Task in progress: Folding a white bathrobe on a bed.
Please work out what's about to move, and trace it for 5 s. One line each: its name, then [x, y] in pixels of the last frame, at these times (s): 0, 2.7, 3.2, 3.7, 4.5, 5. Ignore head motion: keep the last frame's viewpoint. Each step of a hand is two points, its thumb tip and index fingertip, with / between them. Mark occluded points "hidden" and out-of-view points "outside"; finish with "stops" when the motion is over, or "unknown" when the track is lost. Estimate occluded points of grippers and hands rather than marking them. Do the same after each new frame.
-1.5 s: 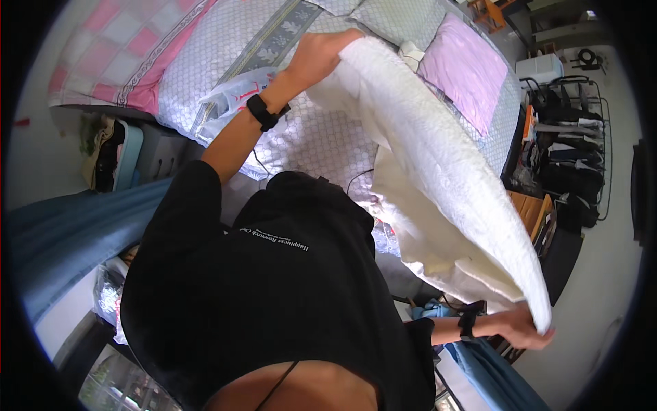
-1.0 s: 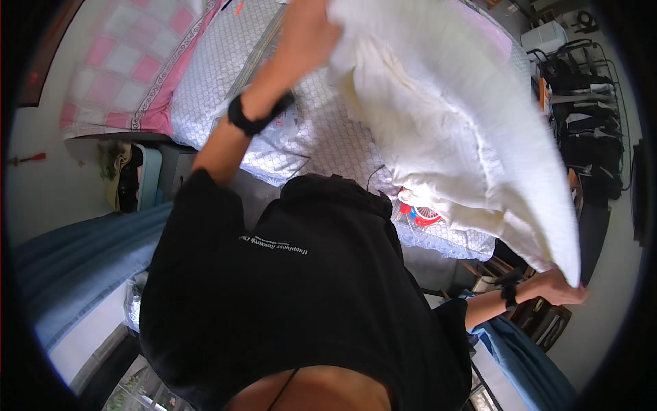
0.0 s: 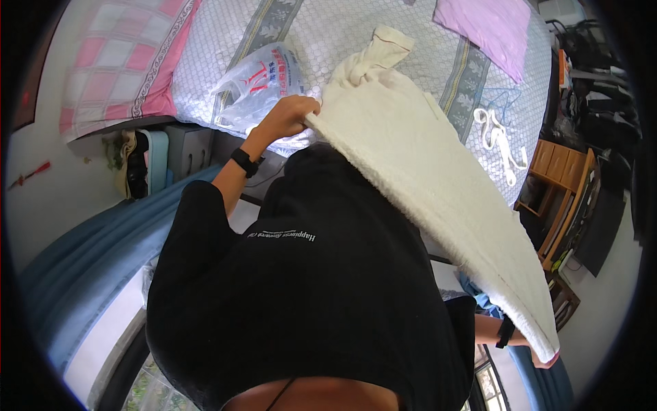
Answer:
white bathrobe: [426, 170] [415, 81] [405, 103] [391, 135] [305, 242] [370, 56]

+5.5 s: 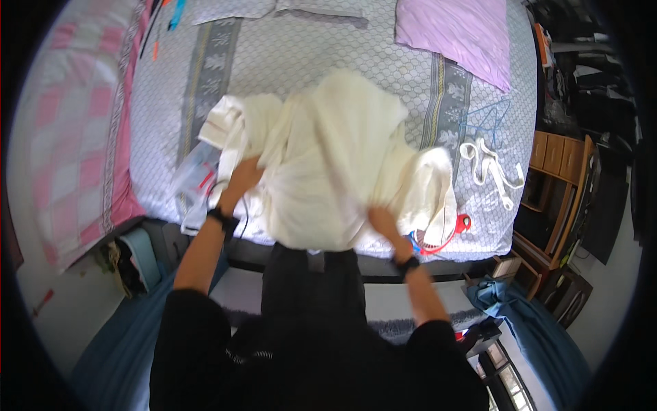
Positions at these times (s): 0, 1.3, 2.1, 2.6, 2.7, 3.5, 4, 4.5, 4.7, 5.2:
white bathrobe: [328, 164] [345, 154] [331, 175] [323, 227] [288, 269] [216, 368] outside outside outside [335, 374]
left hand: [261, 162]/[256, 148] [346, 119]/[342, 112] [344, 115]/[345, 106] [281, 244]/[300, 233] [267, 298]/[285, 296] [131, 391]/[113, 386] [233, 398]/[238, 394] [266, 410]/outside [246, 402]/outside [140, 406]/[114, 400]
right hand: [439, 165]/[442, 157] [411, 84]/[420, 72] [369, 165]/[378, 148] [382, 244]/[416, 227] [357, 267]/[396, 246] [384, 331]/[397, 329] unknown

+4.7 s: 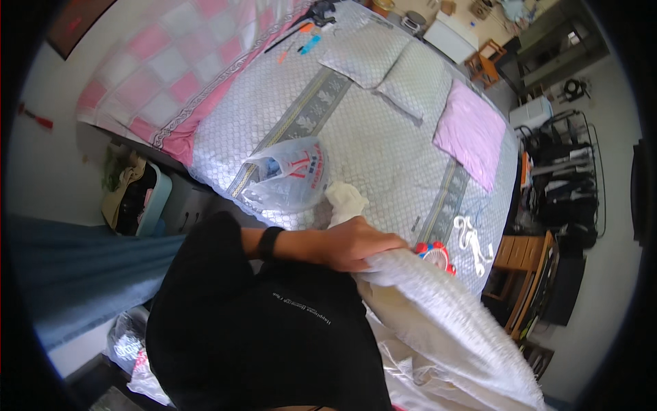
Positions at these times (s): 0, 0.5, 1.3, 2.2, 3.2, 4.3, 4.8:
white bathrobe: [441, 324] [439, 245] [364, 165] [364, 165] [364, 165] [369, 175] [386, 160]
printed plastic bag: [287, 175] [287, 175] [287, 175] [282, 162] [280, 163] [259, 108] [259, 108]
left hand: [384, 269]/[408, 252] [361, 185]/[359, 147] [278, 207]/[258, 184] [256, 163]/[254, 159] [270, 141]/[273, 137] [306, 198]/[302, 199] [322, 193]/[325, 188]
right hand: [617, 236]/[617, 237] [613, 205]/[615, 211] [403, 297]/[401, 300] [402, 325]/[398, 327] [402, 322]/[397, 325] [383, 333]/[377, 336] [376, 313]/[370, 315]

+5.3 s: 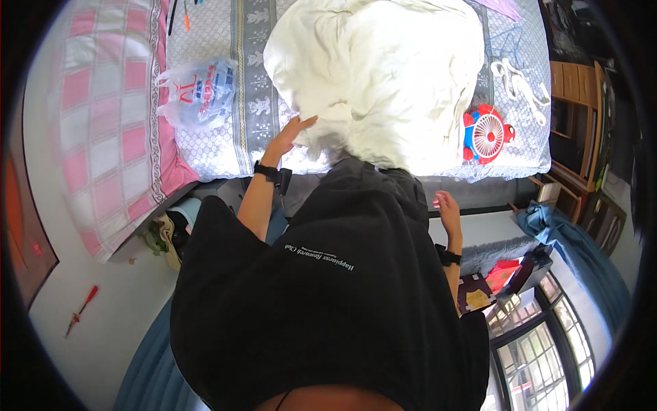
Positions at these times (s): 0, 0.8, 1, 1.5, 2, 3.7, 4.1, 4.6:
white bathrobe: [375, 82] [387, 106] [407, 110] [427, 99] [474, 98] [476, 106] [478, 98] [491, 104]
left hand: [315, 120]/[315, 117] [256, 180]/[260, 183] [242, 171]/[248, 168] [247, 200]/[241, 192] [258, 222]/[249, 215] [272, 221]/[265, 213] [280, 221]/[274, 214] [276, 214]/[269, 208]
right hand: [439, 196]/[435, 193] [438, 202]/[434, 201] [444, 195]/[442, 193] [444, 172]/[450, 165] [432, 153]/[437, 150] [437, 120]/[447, 127] [447, 114]/[443, 119] [486, 158]/[493, 158]

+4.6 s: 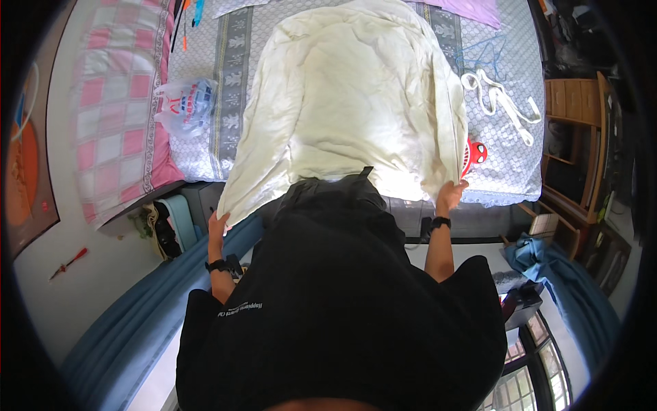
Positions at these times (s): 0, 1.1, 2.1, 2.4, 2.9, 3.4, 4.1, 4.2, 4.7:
white bathrobe: [354, 103] [356, 104] [337, 115] [353, 110] [349, 103] [360, 99] stops
left hand: [228, 213]/[226, 208] [243, 209]/[243, 206] [213, 209]/[213, 205] [224, 202]/[222, 197] [279, 150]/[273, 140] [346, 80]/[336, 66] [349, 84]/[340, 70] stops
right hand: [451, 181]/[461, 182] [504, 169]/[494, 177] [556, 198]/[553, 200] [551, 229]/[546, 237] [445, 141]/[448, 135] [413, 38]/[418, 31] [494, 63]/[493, 66] [500, 68]/[502, 71] [449, 45]/[465, 52]

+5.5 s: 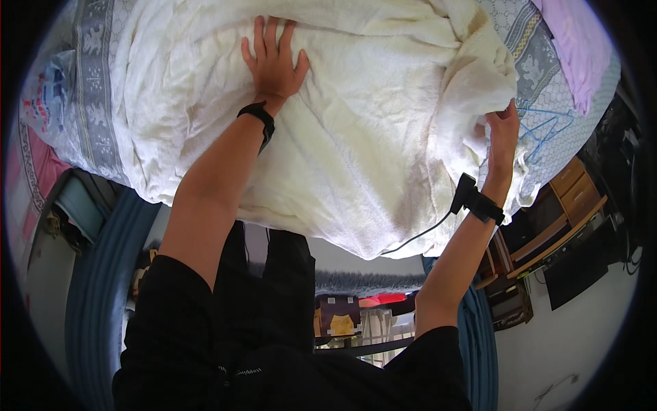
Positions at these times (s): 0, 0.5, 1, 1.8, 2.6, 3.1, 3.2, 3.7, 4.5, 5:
white bathrobe: [323, 113] [328, 115] [323, 111] [332, 112] [322, 111] [316, 100] [321, 98] [281, 87] [244, 87] [269, 111]
left hand: [302, 53]/[291, 24] [306, 53]/[295, 27] [303, 54]/[291, 28] [303, 54]/[292, 27] [303, 56]/[291, 29] [304, 59]/[294, 31] [310, 58]/[300, 31] [316, 62]/[306, 34] [145, 66]/[124, 60] [193, 136]/[182, 104]
right hand: [486, 103]/[497, 87] [584, 213]/[589, 207] [537, 133]/[554, 140] [606, 183]/[603, 188] [444, 60]/[494, 71] [473, 115]/[486, 109] [442, 114]/[461, 109] [315, 14]/outside [336, 10]/outside [343, 1]/outside

